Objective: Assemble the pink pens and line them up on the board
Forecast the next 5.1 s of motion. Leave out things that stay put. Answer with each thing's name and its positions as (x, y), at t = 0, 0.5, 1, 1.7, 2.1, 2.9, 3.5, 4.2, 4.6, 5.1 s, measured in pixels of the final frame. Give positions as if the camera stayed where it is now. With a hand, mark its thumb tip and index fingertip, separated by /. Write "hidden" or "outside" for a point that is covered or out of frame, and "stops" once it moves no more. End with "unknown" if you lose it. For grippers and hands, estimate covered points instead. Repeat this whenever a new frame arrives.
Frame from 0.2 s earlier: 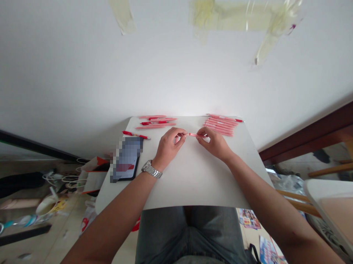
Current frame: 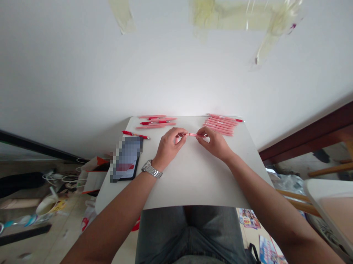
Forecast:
pink pen barrel: (196, 135) (195, 137) (195, 137) (194, 136) (199, 130) stops
left hand: (186, 136)/(188, 135) (187, 136)/(188, 137) (188, 136)/(188, 136) (187, 136)/(188, 134) (186, 135)/(187, 134) (184, 135)/(186, 136) (184, 134)/(185, 136) (174, 129)/(176, 128) (175, 133)/(176, 133) (177, 137)/(178, 136)
right hand: (198, 137)/(198, 137) (197, 139)/(197, 138) (196, 140)/(196, 138) (195, 138)/(196, 137) (201, 130)/(199, 130) (199, 134)/(202, 132) (200, 134)/(203, 134) (201, 132)/(204, 124) stops

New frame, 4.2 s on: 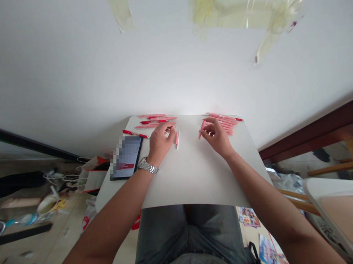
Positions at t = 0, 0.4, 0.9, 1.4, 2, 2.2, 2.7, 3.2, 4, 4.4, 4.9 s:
white ink refill: (178, 139) (178, 139) (178, 139) (179, 140) (183, 138) (183, 138) (183, 138) (184, 137) (182, 137) (180, 135) (180, 131)
left hand: (174, 129)/(176, 127) (174, 132)/(175, 132) (176, 136)/(178, 135) (178, 137)/(179, 137) (180, 138)/(180, 140) (180, 139)/(180, 140) (180, 139)/(181, 141) (181, 139)/(181, 139) (181, 137)/(180, 138) (181, 133)/(179, 135) (180, 131)/(178, 132)

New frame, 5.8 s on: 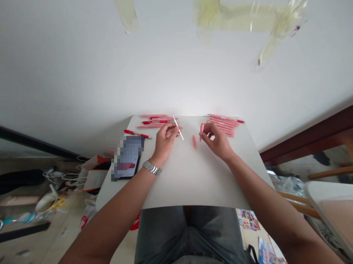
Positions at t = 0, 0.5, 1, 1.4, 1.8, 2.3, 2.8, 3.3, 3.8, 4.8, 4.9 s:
pink pen barrel: (201, 132) (198, 135) (197, 137) (197, 138) (197, 138) (197, 138) (197, 140) (197, 138) stops
white ink refill: (178, 128) (176, 126) (181, 129) (187, 132) (188, 133) (189, 132) (190, 134) (189, 131) (191, 128) stops
left hand: (179, 128)/(178, 127) (177, 126)/(174, 127) (182, 129)/(179, 129) (189, 134)/(186, 134) (191, 136)/(188, 136) (187, 131)/(185, 130) (187, 132)/(186, 132) (183, 130)/(182, 128) (175, 133)/(176, 128) (174, 134)/(175, 135) (175, 133)/(176, 134)
right hand: (201, 133)/(203, 130) (199, 139)/(198, 137) (198, 140)/(196, 138) (197, 141)/(194, 139) (197, 141)/(194, 140) (197, 141)/(194, 138) (196, 143)/(194, 140) (197, 141)/(195, 139) stops

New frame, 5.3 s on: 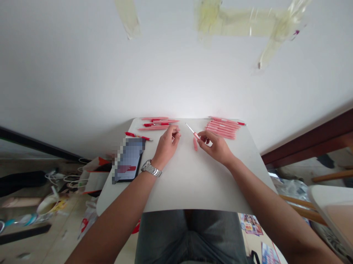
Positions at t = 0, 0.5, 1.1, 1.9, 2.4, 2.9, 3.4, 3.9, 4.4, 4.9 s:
left hand: (179, 134)/(180, 131) (181, 132)/(183, 130) (177, 127)/(174, 127) (179, 129)/(177, 128) (182, 131)/(180, 129) (184, 133)/(182, 130) (184, 133)/(183, 131) (184, 133)/(183, 131) (181, 130)/(181, 131) (190, 141)/(193, 138)

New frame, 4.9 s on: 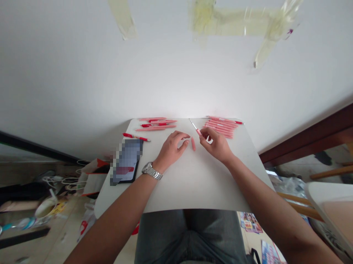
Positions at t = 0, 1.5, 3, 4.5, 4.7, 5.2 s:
pink pen barrel: (201, 135) (201, 136) (196, 140) stops
white ink refill: (195, 127) (194, 128) (188, 135) hidden hidden hidden
pink pen grip tip section: (193, 144) (186, 140) (173, 128) (182, 131) stops
left hand: (188, 141)/(191, 138) (188, 145)/(190, 143) (171, 126)/(170, 126) (182, 133)/(181, 130) (182, 133)/(181, 130) (183, 134)/(183, 132)
right hand: (201, 137)/(200, 136) (201, 138)/(200, 138) (198, 145)/(195, 142) stops

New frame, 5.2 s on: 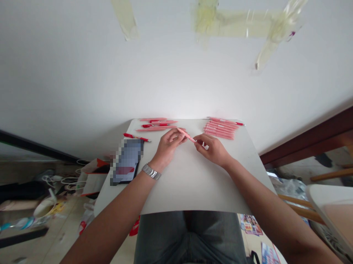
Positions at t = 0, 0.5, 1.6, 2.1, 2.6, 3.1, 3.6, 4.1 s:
right hand: (197, 145)/(194, 142) (198, 143)/(193, 142) (197, 139)/(197, 140) stops

